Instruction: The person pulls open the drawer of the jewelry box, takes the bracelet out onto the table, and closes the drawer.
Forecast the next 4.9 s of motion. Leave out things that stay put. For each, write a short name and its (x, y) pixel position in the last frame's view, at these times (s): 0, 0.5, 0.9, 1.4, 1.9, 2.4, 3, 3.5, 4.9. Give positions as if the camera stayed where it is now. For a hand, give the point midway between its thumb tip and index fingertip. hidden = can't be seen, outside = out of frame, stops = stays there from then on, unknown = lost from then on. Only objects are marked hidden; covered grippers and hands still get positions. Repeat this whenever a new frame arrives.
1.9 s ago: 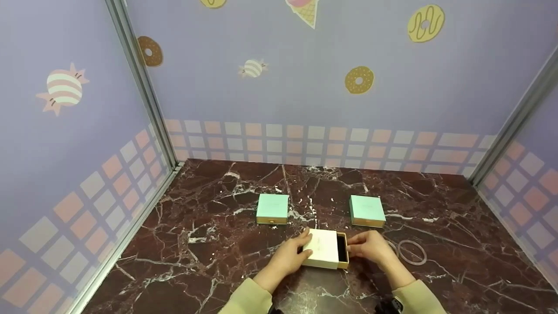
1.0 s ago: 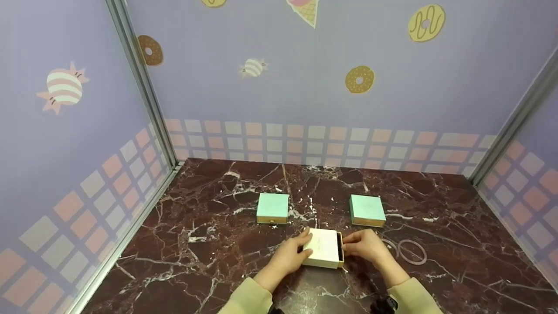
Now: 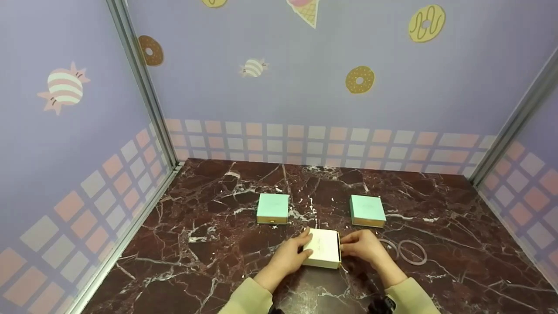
right hand: (338, 242) (333, 242) (334, 242) (335, 242) (336, 242) (337, 228) (326, 227) (327, 229) (332, 247)

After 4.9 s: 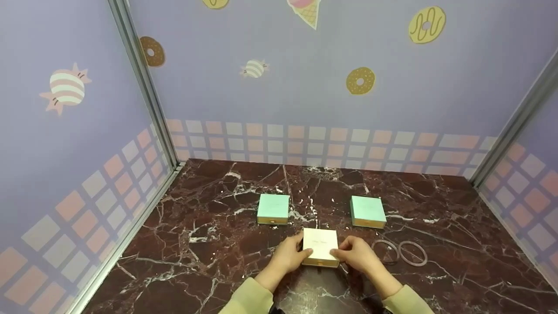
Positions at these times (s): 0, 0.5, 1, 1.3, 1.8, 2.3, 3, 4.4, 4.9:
cream jewelry box: (320, 247) (320, 247) (319, 242) (318, 234) (316, 221) (313, 212) stops
left hand: (304, 236) (304, 236) (304, 232) (303, 224) (301, 211) (298, 203) (295, 202) (333, 194) (341, 202)
right hand: (333, 248) (332, 239) (330, 234) (329, 227) (327, 214) (322, 206) (321, 205) (355, 188) (379, 200)

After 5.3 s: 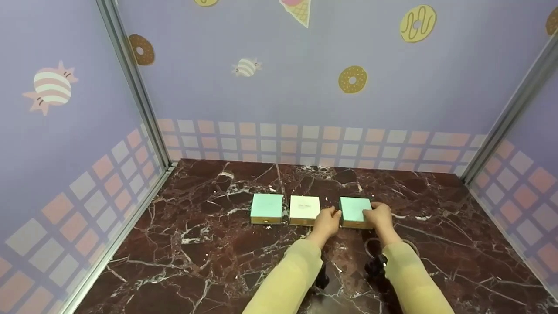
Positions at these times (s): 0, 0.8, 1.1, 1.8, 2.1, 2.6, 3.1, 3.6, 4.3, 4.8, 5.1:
mint green jewelry box: (356, 212) (346, 222) (344, 226) (340, 239) (337, 244) (326, 249) (317, 249) (317, 250) (318, 250) (318, 254) (318, 256)
left hand: (334, 205) (330, 212) (327, 216) (321, 228) (319, 234) (308, 239) (300, 238) (300, 240) (300, 241) (304, 242) (305, 244)
right hand: (365, 205) (355, 214) (353, 218) (348, 232) (345, 236) (335, 241) (327, 242) stops

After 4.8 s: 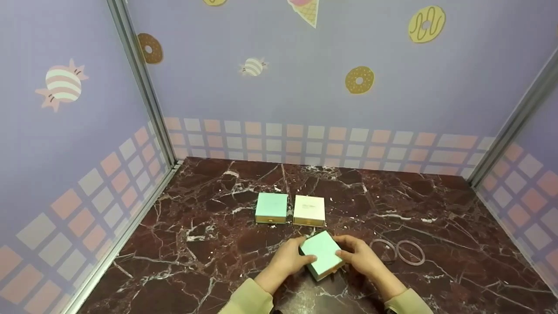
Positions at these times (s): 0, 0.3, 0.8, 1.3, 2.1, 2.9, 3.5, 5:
right hand: (329, 241) (329, 241) (345, 249) (337, 260) (332, 248) stops

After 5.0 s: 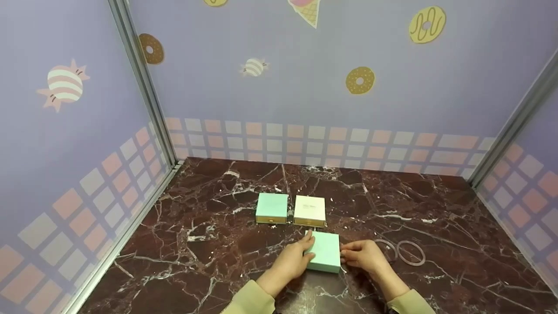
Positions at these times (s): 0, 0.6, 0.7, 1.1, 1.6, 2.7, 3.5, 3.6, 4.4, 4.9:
right hand: (337, 248) (338, 250) (338, 250) (342, 251) (347, 252) (361, 253) (369, 253) (369, 254) (367, 250) (360, 236)

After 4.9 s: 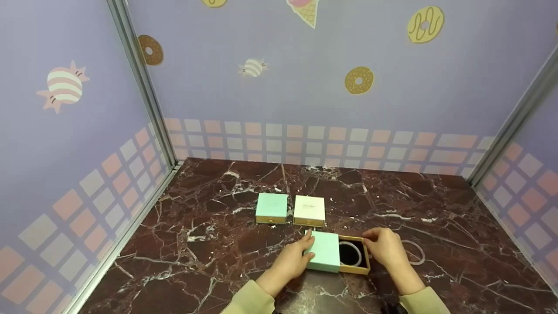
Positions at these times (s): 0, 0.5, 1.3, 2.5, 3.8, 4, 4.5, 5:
right hand: (360, 235) (349, 240) (350, 243) (350, 241) (351, 238) (351, 237) stops

